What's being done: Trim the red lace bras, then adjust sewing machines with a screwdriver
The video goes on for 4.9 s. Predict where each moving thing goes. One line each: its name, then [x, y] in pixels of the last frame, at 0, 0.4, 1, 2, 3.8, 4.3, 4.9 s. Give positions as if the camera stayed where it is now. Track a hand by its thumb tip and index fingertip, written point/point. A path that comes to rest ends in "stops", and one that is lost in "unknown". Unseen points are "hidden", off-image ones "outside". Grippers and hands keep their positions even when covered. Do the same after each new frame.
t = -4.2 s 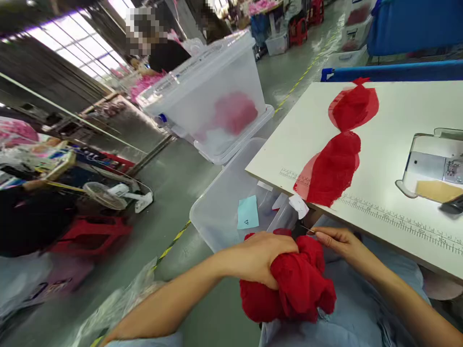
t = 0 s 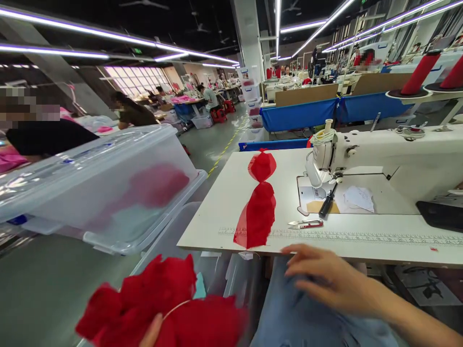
chain of sewn red lace pieces: [259, 198] [259, 198] [260, 196] [253, 197] [259, 204] [271, 212] [277, 205]
metal thread snips: [307, 225] [307, 225] [307, 225] [273, 264] hidden [317, 274] [271, 307]
bundle of red lace pieces: hidden hidden hidden hidden hidden [265, 295] outside
black-handled screwdriver: [328, 200] [328, 200] [347, 188] hidden [347, 195] [347, 195] hidden
right hand: [305, 278]/[287, 266] [356, 208]/[355, 198] [345, 217]/[338, 204] [273, 270]/[269, 272] unknown

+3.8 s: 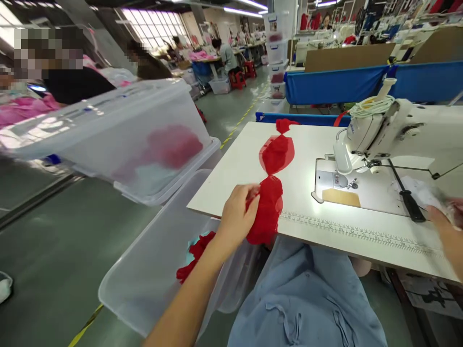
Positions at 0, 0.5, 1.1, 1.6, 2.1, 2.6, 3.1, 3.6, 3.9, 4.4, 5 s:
chain of sewn red lace pieces: [270, 183] [282, 194] [290, 188] [303, 186] [286, 178] [275, 180] [286, 185] [265, 187] [267, 180] [275, 175] [267, 183]
metal thread snips: hidden [322, 266] [267, 282] [277, 284] [282, 262] [264, 270] [292, 305] [265, 275] [263, 271] [277, 298] [266, 280]
bundle of red lace pieces: hidden [263, 273] [251, 322] [279, 242] [258, 277] [251, 318] [279, 239] [254, 319] [253, 321] [268, 222] [252, 319]
left hand: [256, 197]/[260, 188] [277, 251]/[268, 249] [255, 289]/[259, 300] [302, 199]/[302, 198] [254, 270]/[249, 277] [254, 293]/[250, 301] [282, 200]/[280, 202] [255, 309]/[250, 319] [256, 311]/[247, 323] [272, 183]/[258, 176] [234, 319]/[239, 313]

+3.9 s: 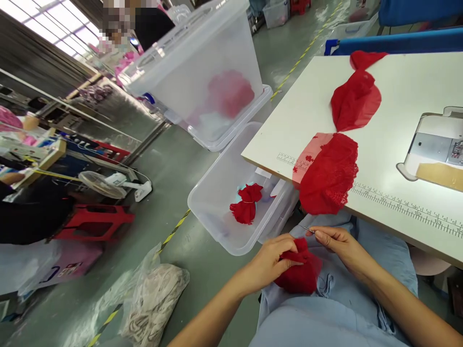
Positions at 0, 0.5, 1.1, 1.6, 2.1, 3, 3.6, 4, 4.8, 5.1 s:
chain of sewn red lace pieces: [339, 137] [347, 133] [334, 142] [332, 142] [349, 124] [338, 134] [341, 129] [350, 133] [337, 145] [338, 144]
metal thread snips: [310, 232] [324, 262] [310, 240] [302, 242] [309, 245] [304, 231] [343, 258] [327, 228] [305, 240] [300, 240]
bundle of red lace pieces: [298, 268] [322, 188] [293, 264] [290, 264] [321, 186] [298, 260] [323, 185] [293, 252] [289, 263] [288, 264]
left hand: [301, 262]/[293, 267] [340, 144]/[322, 133] [277, 256]/[282, 255] [272, 261]/[283, 260] [339, 145]/[332, 143] [280, 262]/[288, 267] [338, 154]/[321, 141] [284, 248]/[295, 231] [277, 259]/[293, 248] [279, 260]/[293, 251]
right hand: [315, 233]/[304, 234] [337, 264]/[319, 263] [317, 241]/[306, 240] [309, 244]/[298, 242] [320, 250]/[311, 255] [313, 233]/[302, 235] [354, 260]/[332, 254] [340, 235]/[324, 232] [310, 243]/[300, 238] [307, 243]/[296, 241]

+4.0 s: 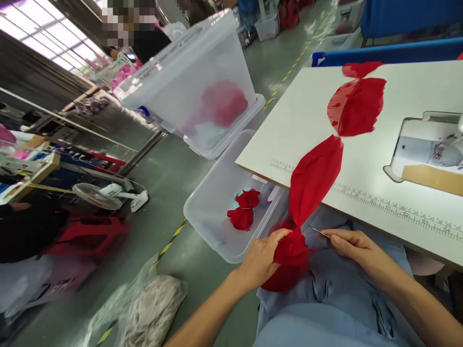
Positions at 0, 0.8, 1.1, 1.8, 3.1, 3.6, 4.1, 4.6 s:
chain of sewn red lace pieces: [336, 140] [326, 151] [326, 150] [347, 134] [367, 126] [351, 150] [335, 157] [350, 141]
metal thread snips: [320, 232] [299, 245] [295, 246] [312, 247] [306, 248] [338, 243] [302, 249] [318, 250]
bundle of red lace pieces: [288, 258] [285, 269] [284, 270] [319, 193] [339, 187] [305, 258] [290, 274] [323, 205]
left hand: [279, 254]/[290, 237] [273, 266]/[289, 254] [275, 267]/[289, 257] [327, 163]/[326, 158] [364, 156]/[363, 133] [293, 260]/[297, 255] [276, 277]/[283, 273] [340, 170]/[336, 164]
right hand: [331, 239]/[317, 237] [304, 248]/[295, 243] [301, 249]/[292, 247] [320, 252]/[311, 256] [313, 254]/[307, 259] [348, 245]/[328, 245] [308, 251]/[297, 250] [322, 252]/[317, 260]

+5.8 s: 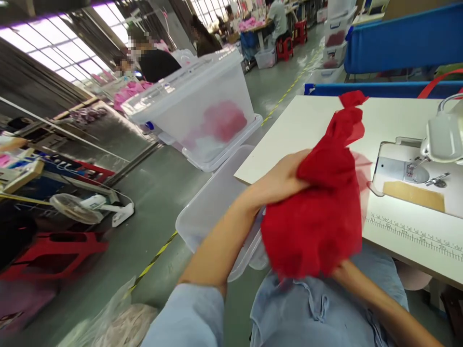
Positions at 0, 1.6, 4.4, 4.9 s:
chain of sewn red lace pieces: [344, 145] [332, 167] stops
metal thread snips: hidden [294, 246] [380, 214] [380, 214]
bundle of red lace pieces: [313, 222] [280, 289] hidden hidden
left hand: [321, 187]/[326, 182] [262, 288]/[275, 278] outside [291, 174]/[319, 197]
right hand: [312, 259]/[305, 267] [300, 249]/[291, 250] unknown

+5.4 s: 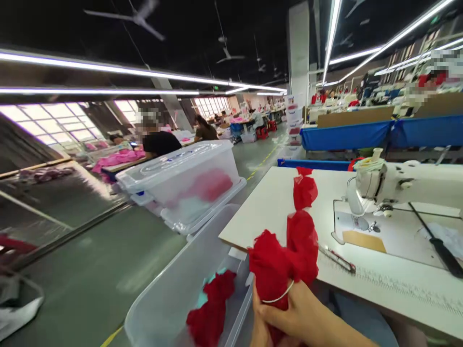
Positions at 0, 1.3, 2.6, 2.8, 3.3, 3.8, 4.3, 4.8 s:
chain of sewn red lace pieces: [304, 217] [304, 217] [305, 222] [307, 226] [303, 226] [303, 218] [308, 223] [307, 223]
metal thread snips: [339, 259] [304, 315] [350, 300] [358, 297] [295, 335] [298, 332] outside [293, 315]
bundle of red lace pieces: [275, 280] [238, 261] stops
small bundle of red lace pieces: hidden hidden [300, 264] [302, 292] outside outside [304, 272] outside
white tie string: [279, 295] [235, 258] [235, 258] [235, 258] [235, 258] hidden hidden hidden
right hand: [268, 304]/[265, 299] [309, 316]/[306, 339] unknown

